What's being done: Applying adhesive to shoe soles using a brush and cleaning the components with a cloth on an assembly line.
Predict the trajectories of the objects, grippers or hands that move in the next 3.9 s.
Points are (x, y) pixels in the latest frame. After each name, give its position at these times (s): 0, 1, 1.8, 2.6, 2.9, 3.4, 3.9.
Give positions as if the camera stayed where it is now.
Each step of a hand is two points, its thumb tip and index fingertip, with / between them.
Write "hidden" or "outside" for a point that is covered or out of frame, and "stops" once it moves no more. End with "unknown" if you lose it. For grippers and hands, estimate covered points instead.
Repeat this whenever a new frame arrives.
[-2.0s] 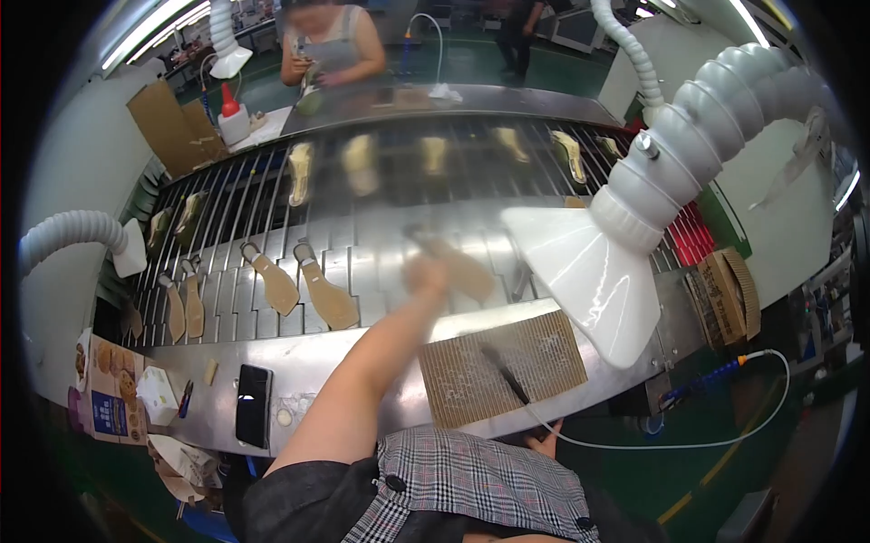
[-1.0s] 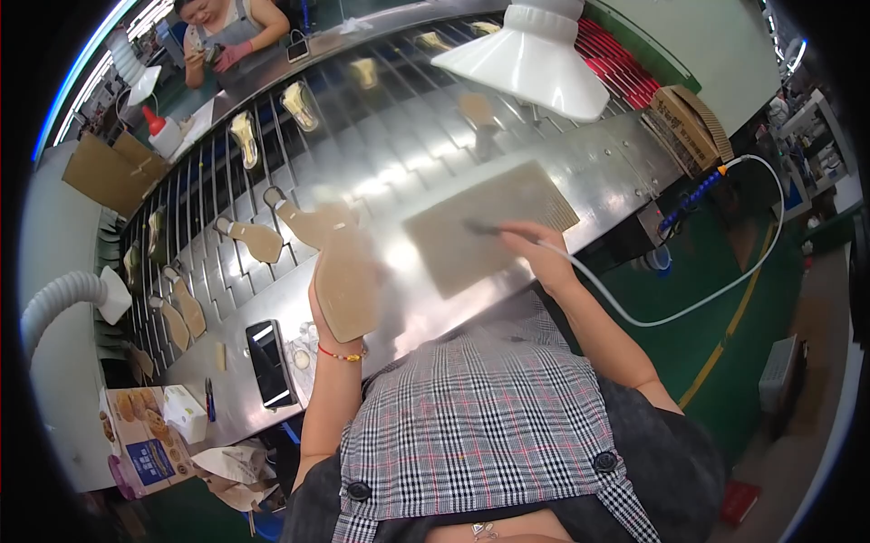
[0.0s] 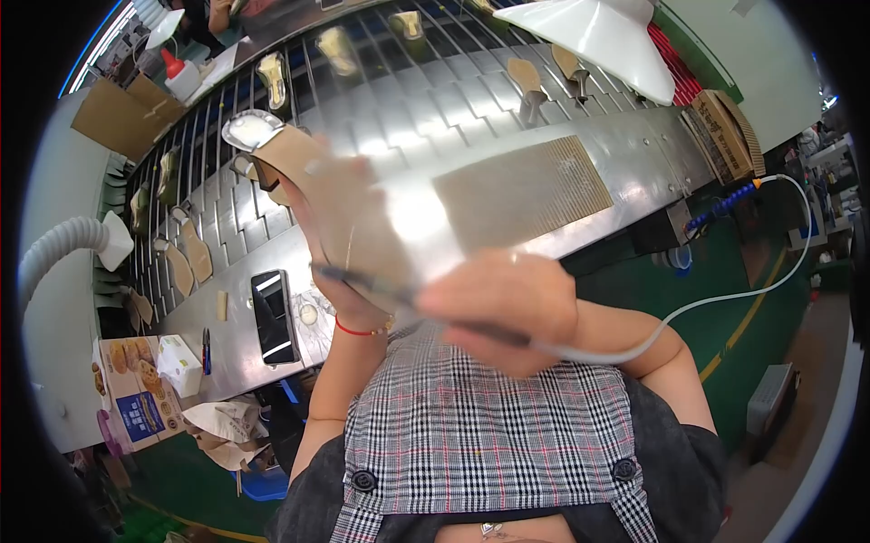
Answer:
black glue brush with tube: (419, 301) (421, 341) (453, 307) (492, 267) (511, 243) (523, 203) (471, 229)
tan high-heel shoe sole: (333, 204) (350, 216) (357, 226) (360, 255) (353, 269) (350, 276) (334, 224)
left hand: (307, 212)/(294, 160) (291, 197)/(339, 151) (293, 195)/(362, 154) (267, 228)/(352, 190) (256, 239)/(349, 199) (249, 256)/(336, 216) (342, 302)/(337, 217)
right hand: (445, 315)/(434, 282) (460, 365)/(430, 354) (487, 315)/(452, 299) (527, 269)/(499, 248) (555, 254)/(520, 225) (575, 207)/(539, 177) (501, 254)/(474, 223)

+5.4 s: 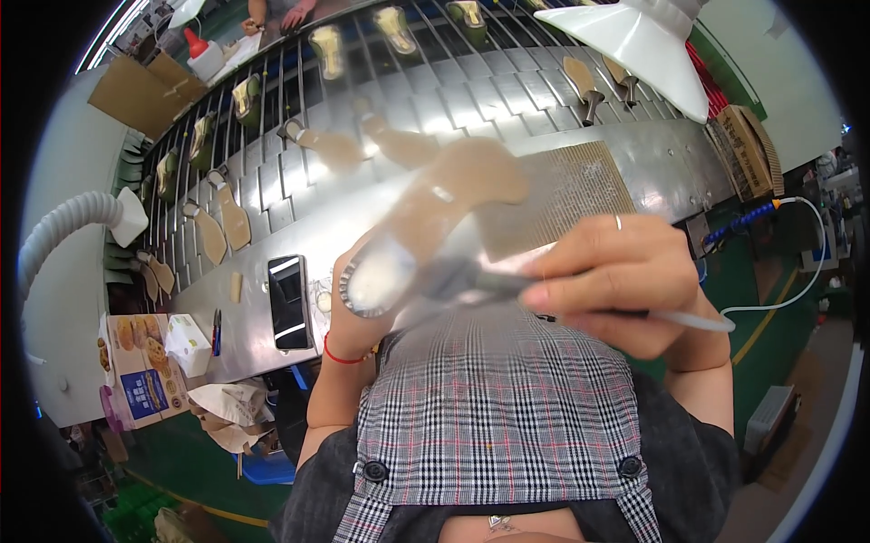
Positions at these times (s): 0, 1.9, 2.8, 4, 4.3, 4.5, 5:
black glue brush with tube: (523, 288) (612, 191) (472, 212) (420, 289) (431, 324) (440, 251) (462, 262)
tan high-heel shoe sole: (432, 214) (502, 79) stops
tan high-heel shoe sole: (401, 144) (406, 146) (401, 188) (339, 211) (349, 216) (349, 221) (353, 247)
left hand: (425, 274)/(409, 230) (443, 126)/(410, 113) (374, 176)/(396, 132) (291, 182)/(328, 126) (300, 183)/(352, 143) (305, 177)/(372, 143) (294, 187)/(395, 156)
right hand: (569, 297)/(544, 272) (648, 195)/(627, 187) (496, 237)/(489, 206) (465, 321)/(435, 297) (475, 341)/(445, 329) (479, 281)/(452, 255) (519, 298)/(492, 275)

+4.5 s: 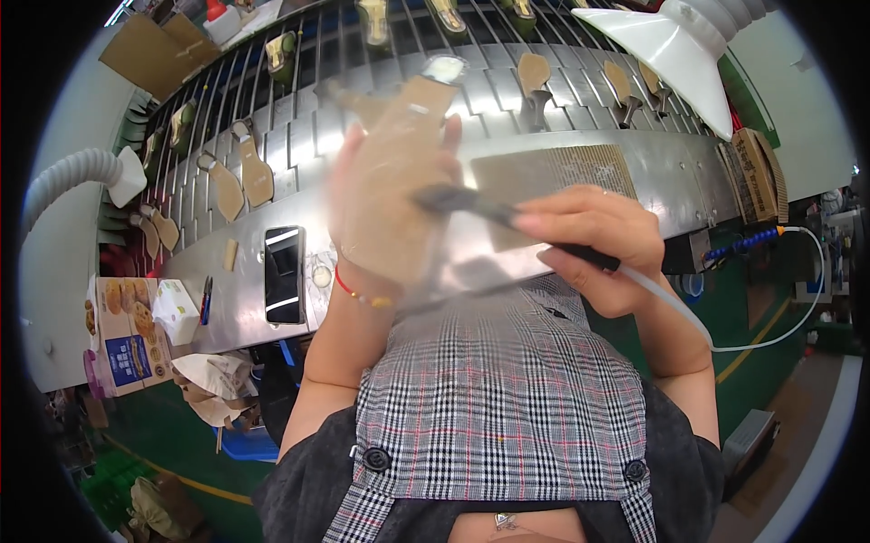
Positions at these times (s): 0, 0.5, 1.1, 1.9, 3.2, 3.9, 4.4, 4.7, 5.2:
black glue brush with tube: (510, 219) (540, 228) (556, 219) (626, 197) (553, 248) (588, 229) (608, 227) (617, 233) (637, 180)
tan high-heel shoe sole: (397, 183) (406, 206) (411, 222) (403, 232) (437, 146) (487, 180) (493, 179) (490, 187) (520, 177)
left hand: (357, 130)/(428, 111) (350, 135)/(458, 124) (325, 155)/(450, 141) (305, 176)/(436, 162) (466, 235)/(444, 183) (477, 287)/(468, 173) (466, 306)/(450, 179) (443, 321)/(433, 200) (463, 308)/(465, 191)
right hand: (541, 253)/(524, 222) (589, 268)/(570, 243) (600, 256)/(582, 220) (662, 242)/(646, 210) (576, 280)/(567, 239) (627, 270)/(611, 240) (642, 287)/(631, 263) (656, 282)/(644, 249) (676, 208)/(651, 175)

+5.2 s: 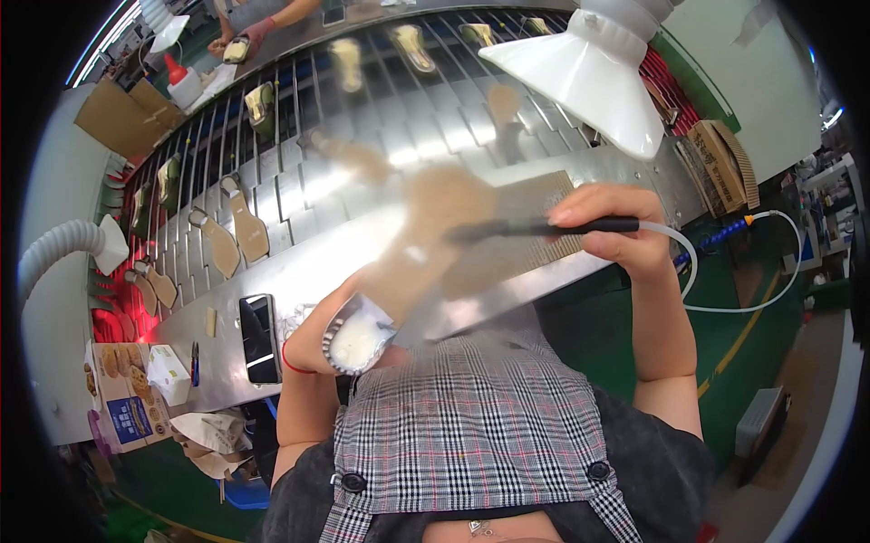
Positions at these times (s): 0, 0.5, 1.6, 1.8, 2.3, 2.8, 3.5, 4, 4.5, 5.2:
black glue brush with tube: (544, 227) (565, 218) (543, 229) (542, 231) (497, 209) (363, 376) (366, 381) (380, 374) (409, 373) (445, 295)
tan high-heel shoe sole: (419, 251) (439, 107) (430, 124) stops
tan high-heel shoe sole: (356, 160) (356, 160) (364, 155) (346, 173) (336, 200) (303, 268) (295, 267) (310, 275) (320, 298) (320, 323)
left hand: (399, 367)/(386, 261) (459, 151)/(448, 139) (381, 165)/(352, 144) (344, 173)/(333, 164) (317, 183)/(331, 142) (275, 249)/(280, 189) (247, 227)/(285, 176) (279, 227)/(340, 191) (269, 231)/(353, 218) (253, 252)/(340, 239)
right hand: (590, 248)/(561, 218) (597, 228)/(578, 213) (579, 228)/(560, 229) (576, 228)/(558, 230) (552, 200)/(523, 204) (401, 378)/(383, 359) (410, 405)/(379, 395) (427, 390)/(394, 380) (461, 395)/(422, 391) (500, 327)/(469, 312)

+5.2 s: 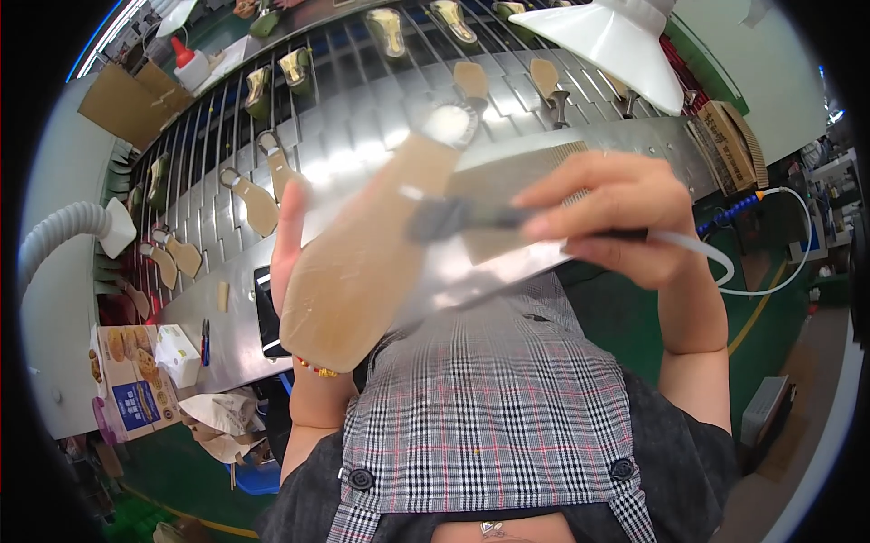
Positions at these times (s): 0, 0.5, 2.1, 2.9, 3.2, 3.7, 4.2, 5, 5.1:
black glue brush with tube: (514, 219) (558, 218) (463, 310) (501, 257) (518, 236) (568, 187) (559, 194) hidden hidden
tan high-heel shoe sole: (370, 258) (393, 256) (398, 220) (393, 201) (386, 181) (396, 82) (422, 90) stops
left hand: (286, 196)/(387, 178) (278, 213)/(384, 186) (419, 253)/(382, 213) (366, 266)/(356, 233) (367, 257)/(344, 215) (409, 126)/(401, 119) (321, 146)/(315, 137) (316, 160)/(409, 109) (303, 168)/(406, 110)
right hand: (566, 253)/(542, 231) (600, 238)/(579, 209) (526, 326)/(499, 309) (536, 313)/(519, 293) (547, 291)/(535, 262) (587, 218)/(578, 191) (582, 210)/(574, 191) (511, 201)/(486, 187) (490, 211)/(470, 192)

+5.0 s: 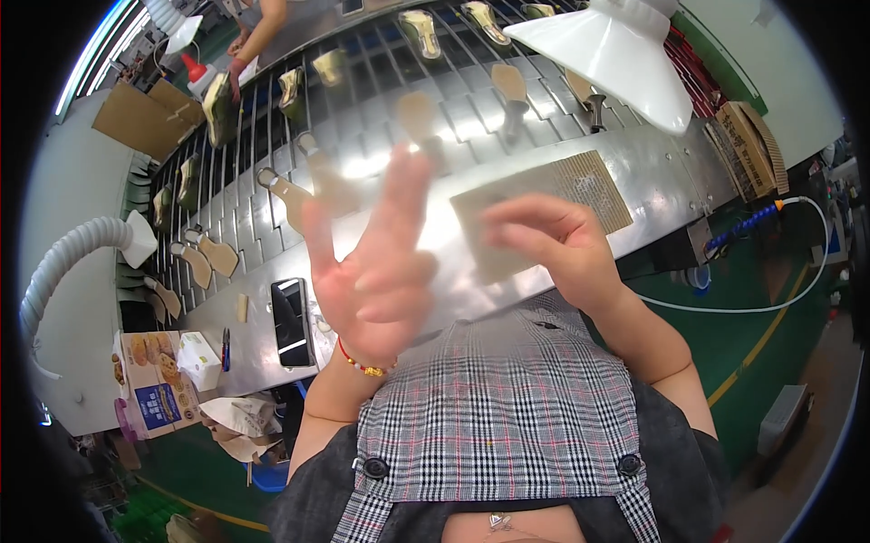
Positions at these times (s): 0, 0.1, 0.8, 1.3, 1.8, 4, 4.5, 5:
black glue brush with tube: hidden hidden (504, 215) hidden hidden (456, 253) (390, 370) (392, 396)
tan high-heel shoe sole: (330, 183) (330, 183) (330, 183) (330, 183) (330, 183) (382, 221) (329, 235) (317, 231)
left hand: (310, 200)/(398, 143) (298, 207)/(393, 147) (271, 243)/(375, 168) (270, 242)/(345, 162) (262, 254)/(357, 159) (356, 219)/(378, 169) (295, 227)/(303, 166) (271, 212)/(291, 151)
right hand: (507, 232)/(482, 217) (480, 248)/(461, 229) (452, 311)/(442, 302) (441, 258)/(434, 251) (429, 250)/(434, 239) (463, 265)/(457, 228) (418, 368)/(397, 348) (423, 391)/(399, 374)

